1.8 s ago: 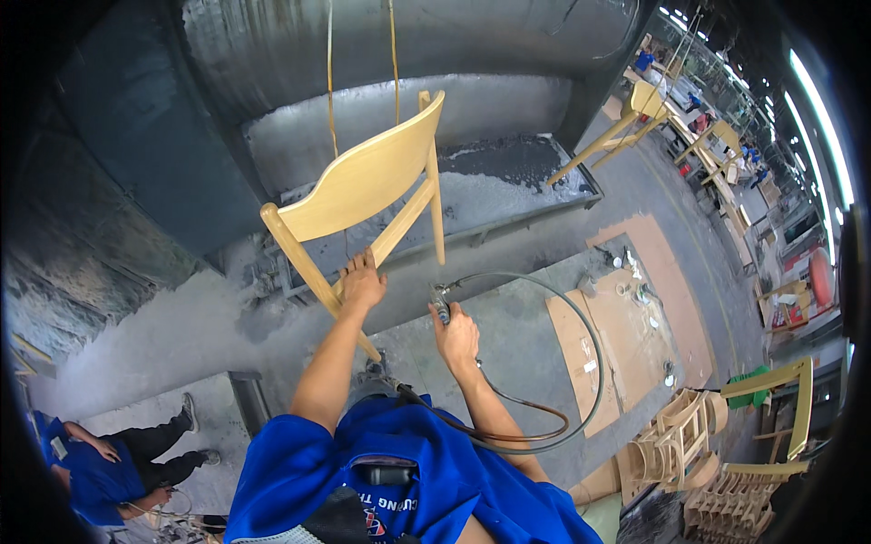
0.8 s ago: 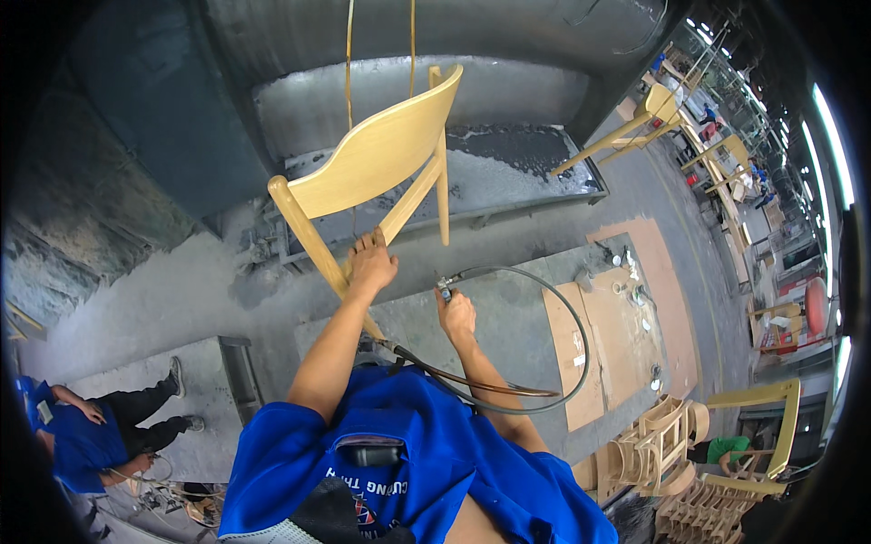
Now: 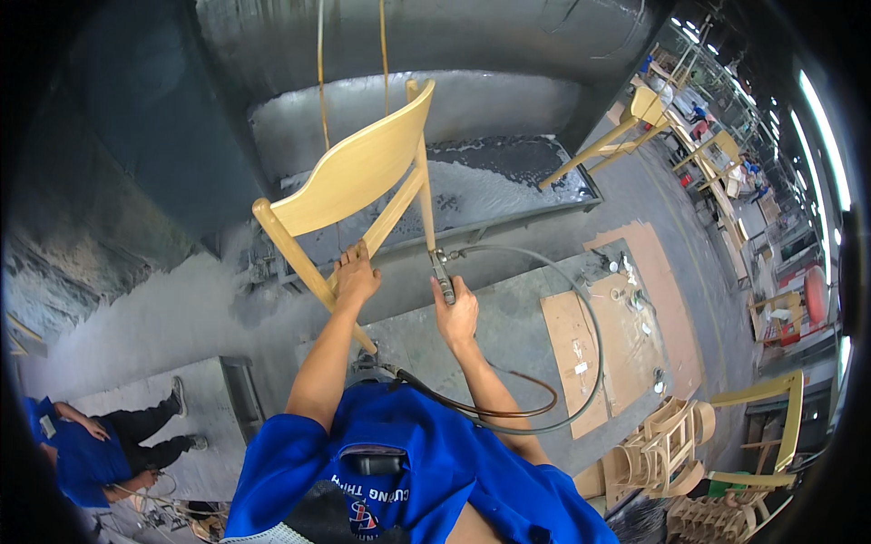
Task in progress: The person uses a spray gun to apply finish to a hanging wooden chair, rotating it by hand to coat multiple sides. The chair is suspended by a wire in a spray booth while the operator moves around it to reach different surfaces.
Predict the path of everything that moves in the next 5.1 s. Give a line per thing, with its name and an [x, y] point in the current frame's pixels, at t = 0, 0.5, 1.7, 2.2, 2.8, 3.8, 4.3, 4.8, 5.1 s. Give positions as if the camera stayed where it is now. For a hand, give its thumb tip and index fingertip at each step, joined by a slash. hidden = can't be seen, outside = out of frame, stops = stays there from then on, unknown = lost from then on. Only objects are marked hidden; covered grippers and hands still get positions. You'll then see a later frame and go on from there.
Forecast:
wooden chair back frame: [354, 180] [345, 171] [380, 107] [403, 128] [390, 123] [368, 110] [353, 104] [340, 130] [325, 136]
metal spray gun with hoses: [442, 276] [449, 269] [502, 224] [369, 182] [333, 184] [394, 193] [497, 215] [668, 292] [732, 288]
left hand: [376, 272]/[359, 240] [365, 258]/[345, 227] [302, 185]/[328, 188] [386, 217]/[386, 197] [401, 225]/[391, 212] [394, 188]/[380, 186] [374, 181]/[362, 179] [373, 232]/[359, 234] [366, 246]/[353, 247]
right hand: [434, 283]/[447, 285] [439, 276]/[452, 284] [493, 229]/[487, 247] [355, 207]/[378, 186] [333, 208]/[340, 184] [376, 213]/[395, 202] [479, 227]/[512, 224] [697, 357]/[666, 273] [777, 354]/[723, 266]

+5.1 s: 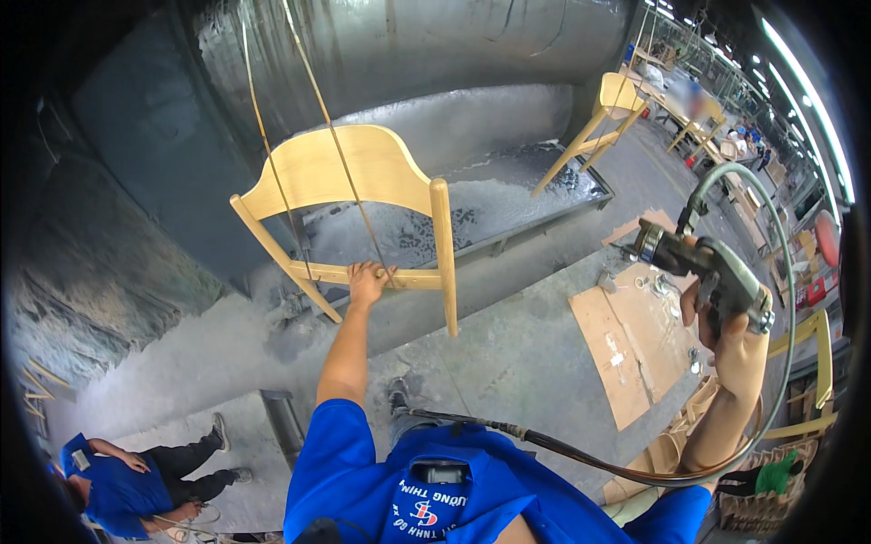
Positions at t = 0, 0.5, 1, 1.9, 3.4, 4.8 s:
wooden chair back frame: [343, 174] [341, 190] [305, 250] [300, 252] [306, 199] [258, 205]
metal spray gun with hoses: [701, 269] [594, 346] [527, 397] [553, 411] [613, 454] [494, 389]
left hand: [395, 271]/[382, 273] [392, 292]/[384, 296] [416, 339]/[416, 353] [425, 349]/[428, 364] [364, 281]/[357, 289] [349, 304]/[328, 268]
right hand: [741, 318]/[697, 251] [595, 364]/[580, 356] [525, 401]/[519, 416] [550, 411]/[549, 430] [621, 459]/[604, 467] [489, 400]/[505, 407]

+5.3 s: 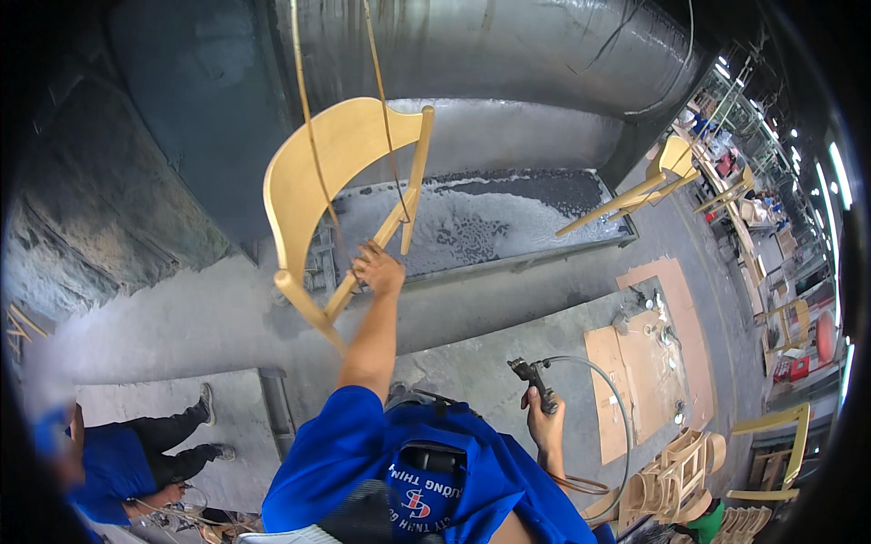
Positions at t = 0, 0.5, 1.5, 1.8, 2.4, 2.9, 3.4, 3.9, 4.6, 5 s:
wooden chair back frame: [327, 163] [349, 181] [375, 228] [372, 227] [472, 167] [534, 175] [498, 401] [511, 432] [494, 414] [428, 350]
metal spray gun with hoses: [533, 382] [534, 359] [536, 388] [536, 405] [550, 463] [573, 479] [596, 473] [598, 473] [611, 470] [610, 461]
left hand: [397, 263]/[368, 239] [384, 342]/[382, 341] [389, 254]/[378, 234] [406, 264]/[391, 255] [531, 283]/[499, 294] [564, 293]/[537, 299] [538, 371]/[533, 380] [542, 390]/[544, 407] [534, 378]/[537, 397] [507, 366]/[509, 381]
right hand: [530, 390]/[527, 406] [530, 365]/[527, 383] [533, 395]/[528, 416] [535, 412]/[531, 429] [548, 477]/[546, 471] [569, 487]/[570, 490] [596, 476]/[591, 485] [596, 488]/[594, 480] [615, 481]/[603, 483] [610, 467]/[606, 476]

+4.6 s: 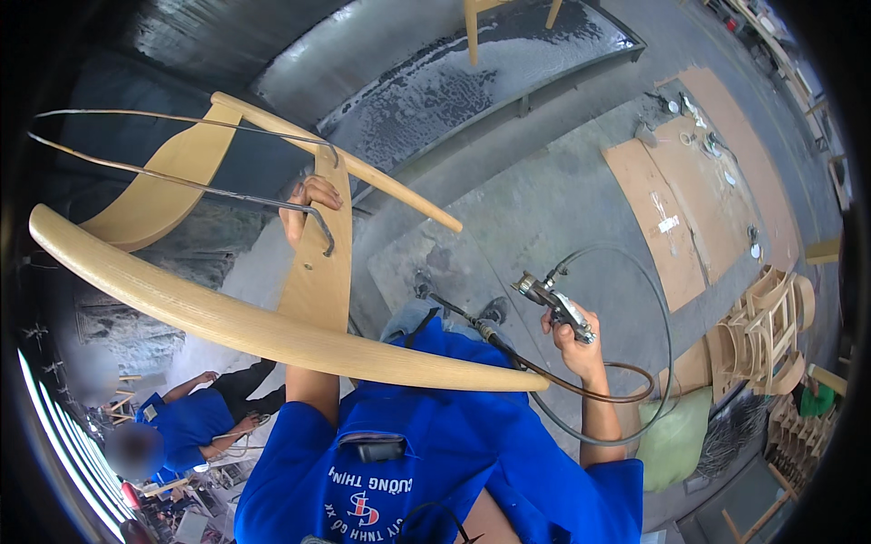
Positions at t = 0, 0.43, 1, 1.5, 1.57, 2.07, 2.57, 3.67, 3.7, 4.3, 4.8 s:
wooden chair back frame: [231, 231] [199, 206] [207, 188] [216, 209] [220, 209] [231, 198] [227, 197] [192, 200] [191, 203] [196, 200] [189, 193]
metal spray gun with hoses: [554, 305] [573, 293] [579, 266] [616, 316] [621, 324] [632, 315] [621, 319] [456, 201] [453, 202] [394, 209] [301, 220]
left hand: [296, 189]/[333, 207] [301, 189]/[329, 203] [293, 201]/[304, 210] [280, 188]/[293, 202] [282, 183]/[293, 196] [282, 172]/[297, 184] [288, 161]/[302, 173] [262, 217]/[270, 226] [259, 223]/[266, 231] [265, 207]/[264, 218] [276, 199]/[267, 209]
right hand: [554, 323]/[555, 328] [567, 301]/[575, 317] [625, 319]/[572, 296] [649, 342]/[609, 340] [658, 345]/[608, 348] [654, 315]/[629, 338] [633, 318]/[623, 345] [466, 219]/[468, 222] [460, 220]/[465, 223] [387, 226]/[411, 230] [308, 235]/[305, 214]

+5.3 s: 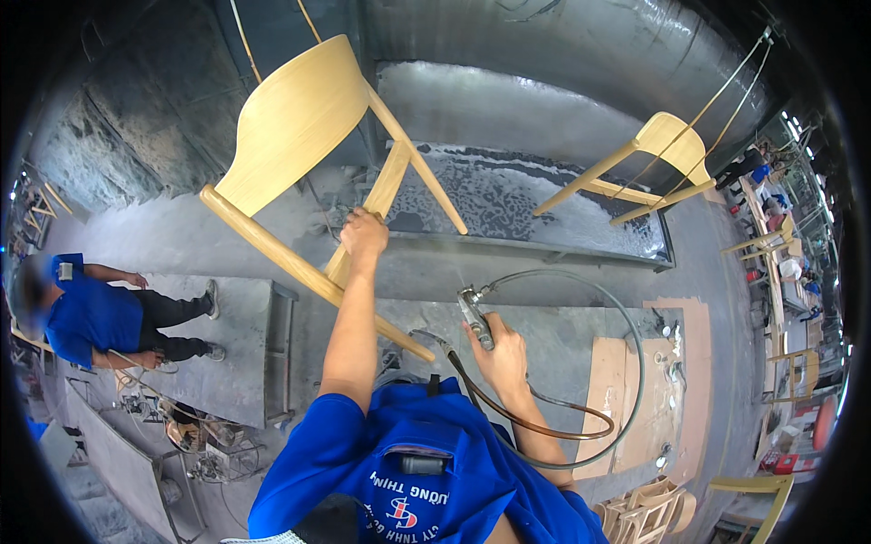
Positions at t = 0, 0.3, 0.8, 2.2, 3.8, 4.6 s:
wooden chair back frame: [299, 133] [295, 135] [278, 135] [248, 113] stops
metal spray gun with hoses: [475, 316] [484, 314] [493, 293] [572, 341] [786, 125] [801, 194]
left hand: [375, 213]/[358, 216] [367, 213]/[352, 216] [330, 208]/[322, 212] [326, 215]/[316, 195] [627, 272]/[627, 271] [680, 280]/[678, 282]
right hand: [468, 327]/[484, 323] [476, 325]/[491, 328] [483, 297]/[492, 311] [577, 334]/[567, 332] [798, 128]/[813, 132] [811, 224]/[800, 237]

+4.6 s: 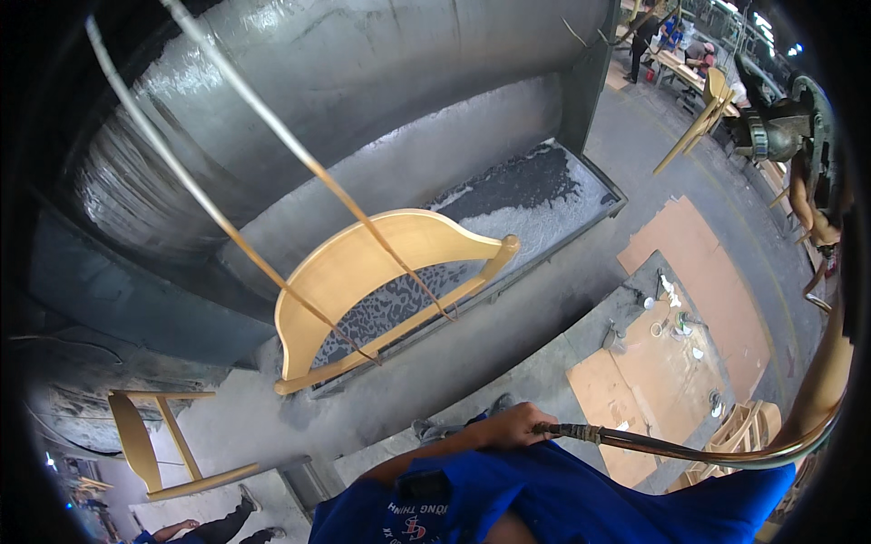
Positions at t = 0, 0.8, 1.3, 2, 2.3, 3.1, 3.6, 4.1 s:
metal spray gun with hoses: [792, 136] [751, 195] [704, 380] [624, 517] outside [503, 541] [455, 540] [461, 534]
left hand: [549, 440]/[550, 437] [534, 429]/[535, 425] [451, 471]/[450, 468] outside/[438, 539] outside outside outside outside

